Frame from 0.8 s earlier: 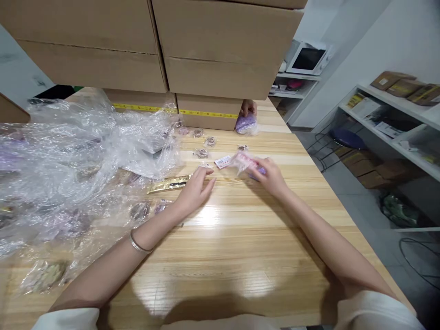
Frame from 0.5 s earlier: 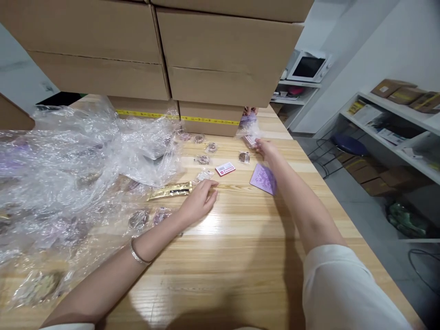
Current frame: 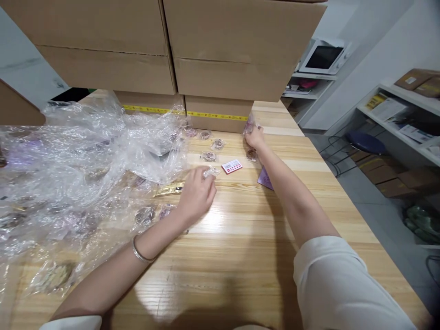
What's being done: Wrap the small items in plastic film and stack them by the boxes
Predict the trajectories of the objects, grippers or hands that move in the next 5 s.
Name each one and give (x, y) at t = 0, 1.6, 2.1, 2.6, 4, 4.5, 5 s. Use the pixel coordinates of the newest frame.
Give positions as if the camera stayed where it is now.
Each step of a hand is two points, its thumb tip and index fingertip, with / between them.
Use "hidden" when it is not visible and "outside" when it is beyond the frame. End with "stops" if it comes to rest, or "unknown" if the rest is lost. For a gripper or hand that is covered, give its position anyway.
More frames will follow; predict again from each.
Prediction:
clear plastic film sheet: hidden (251, 206) (265, 251) (244, 232) (245, 246) (247, 244) (247, 240)
left hand: (212, 182)/(215, 179) (196, 170)/(196, 163) (244, 213)/(240, 215) (225, 193)/(222, 204) (204, 197)/(197, 221) (201, 195)/(194, 220) (209, 209)/(208, 208)
right hand: (244, 135)/(252, 122) (255, 214)/(249, 204) (262, 244)/(247, 224) (266, 204)/(265, 207) (280, 195)/(286, 208) (289, 190)/(290, 204) (276, 201)/(278, 201)

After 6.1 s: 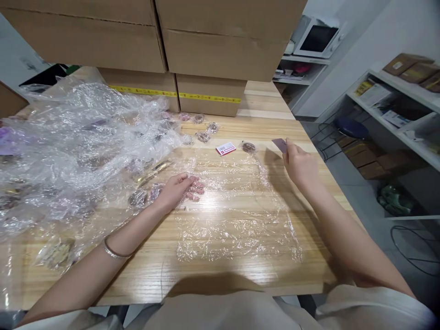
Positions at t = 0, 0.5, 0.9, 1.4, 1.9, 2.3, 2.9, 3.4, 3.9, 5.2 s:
purple patterned square card: (280, 145) (225, 203) stops
small red and white box: (225, 148) (225, 148) (227, 145) (229, 196) stops
clear plastic film sheet: (236, 213) (233, 220) (232, 219) (230, 221) (233, 216) (237, 215) (240, 213) (247, 209) (234, 208) (226, 216)
left hand: (196, 177)/(199, 180) (197, 177)/(198, 179) (197, 181)/(192, 188) (194, 198)/(189, 199) (240, 197)/(232, 179) (219, 235)/(216, 199) (230, 223)/(242, 211) (236, 229)/(245, 202) (209, 196)/(219, 190) (223, 224)/(238, 199)
right hand: (283, 154)/(282, 142) (231, 170)/(224, 171) (227, 151)/(226, 141) (226, 198)/(232, 182) (241, 216)/(234, 204) (251, 216)/(243, 206) (258, 212)/(245, 201) (267, 207)/(279, 212) (226, 211)/(218, 211) (244, 233)/(228, 225)

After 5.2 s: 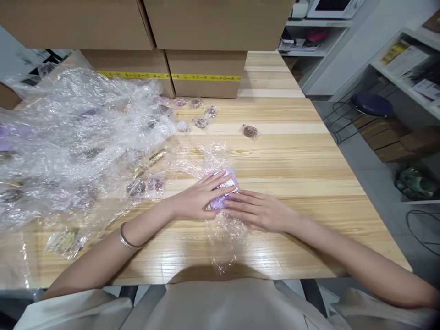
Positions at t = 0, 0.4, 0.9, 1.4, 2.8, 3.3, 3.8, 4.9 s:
purple patterned square card: (221, 190) (221, 190) (221, 190) (221, 190) (225, 188) (277, 116) hidden (251, 90)
clear plastic film sheet: (224, 204) (223, 189) (225, 180) (223, 177) (224, 189) (277, 117) hidden (251, 91)
left hand: (220, 212)/(236, 186) (219, 204)/(231, 193) (218, 189)/(223, 177) (233, 211)/(235, 186) (214, 214)/(230, 200) (201, 183)/(208, 167) (200, 183)/(206, 174) (204, 189)/(217, 178)
right hand: (243, 220)/(226, 212) (238, 213)/(228, 212) (234, 177)/(239, 184) (229, 161)/(234, 160) (239, 206)/(228, 190) (287, 117)/(287, 131) unknown

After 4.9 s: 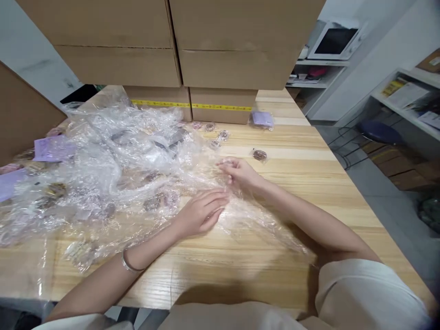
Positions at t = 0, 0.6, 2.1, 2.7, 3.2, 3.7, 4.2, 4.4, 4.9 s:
clear plastic film sheet: (223, 188) (241, 185) (237, 199) (245, 207) (245, 207) (245, 207) (243, 201) (241, 195) (241, 186)
round brown trinket in a clear bag: (259, 155) (259, 155) (239, 136) (242, 192) (250, 190) stops
small silvery trinket in a clear bag: (223, 136) hidden hidden (233, 190) stops
left hand: (218, 208)/(231, 199) (206, 195)/(204, 176) (244, 252)/(247, 216) (239, 232)/(232, 217) (228, 205)/(228, 188) (225, 235)/(219, 221) (192, 220)/(199, 217) (182, 207)/(187, 204) (181, 188)/(181, 194)
right hand: (218, 165)/(216, 163) (284, 162)/(283, 148) (235, 142)/(238, 137) (236, 205)/(230, 181) (245, 191)/(247, 192) (248, 197)/(251, 188) (287, 236)/(272, 232) (298, 224)/(294, 231) (293, 189)/(290, 187)

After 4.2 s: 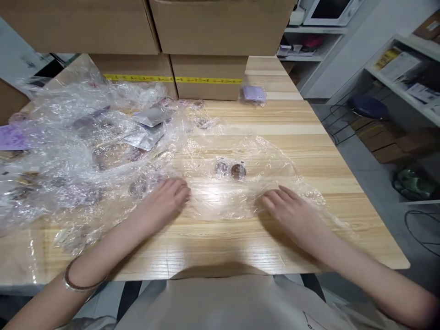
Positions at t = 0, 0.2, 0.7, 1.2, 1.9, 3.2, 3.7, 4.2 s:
clear plastic film sheet: (234, 179) (232, 172) (232, 163) (230, 155) (233, 157) (234, 161) stops
round brown trinket in a clear bag: (238, 171) (238, 171) (238, 171) (238, 171) (238, 171) (247, 164) stops
left hand: (184, 200)/(191, 197) (172, 188)/(177, 185) (167, 167)/(168, 174) (172, 147)/(164, 137) (214, 179)/(216, 153) (174, 159)/(169, 169) (190, 164)/(189, 153) (189, 168)/(195, 166)
right hand: (276, 206)/(263, 205) (286, 195)/(282, 202) (282, 162)/(280, 161) (275, 150)/(286, 141) (245, 179)/(243, 153) (291, 160)/(288, 169) (282, 166)/(282, 152) (268, 173)/(257, 169)

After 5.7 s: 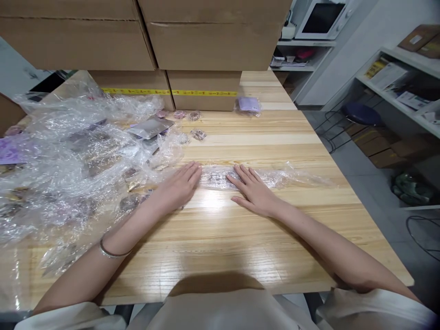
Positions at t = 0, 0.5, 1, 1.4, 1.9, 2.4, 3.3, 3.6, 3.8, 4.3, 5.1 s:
clear plastic film sheet: (227, 177) (226, 176) (227, 168) (237, 169) (245, 173) (248, 174) (238, 174) (231, 174) (231, 169) (227, 175) (237, 153)
round brown trinket in a clear bag: (234, 178) (234, 178) hidden hidden hidden hidden hidden hidden hidden hidden (245, 153)
small silvery trinket in a clear bag: (217, 178) (217, 178) hidden hidden hidden hidden hidden hidden hidden hidden (228, 155)
left hand: (193, 183)/(203, 172) (202, 195)/(194, 187) (223, 170)/(214, 166) (222, 181)/(229, 175) (241, 198)/(241, 180) (248, 202)/(249, 176) (240, 201)/(238, 186) (231, 199)/(235, 196) (232, 196)/(243, 185) (225, 191)/(233, 181) (218, 164)/(219, 162)
right hand: (232, 199)/(226, 176) (232, 199)/(226, 176) (231, 198)/(226, 177) (232, 198)/(228, 181) (244, 180)/(261, 149) (244, 194)/(236, 176) (241, 168)/(239, 174) (225, 170)/(224, 172) (219, 167)/(222, 165) (241, 185)/(225, 168) (243, 157)/(246, 155)

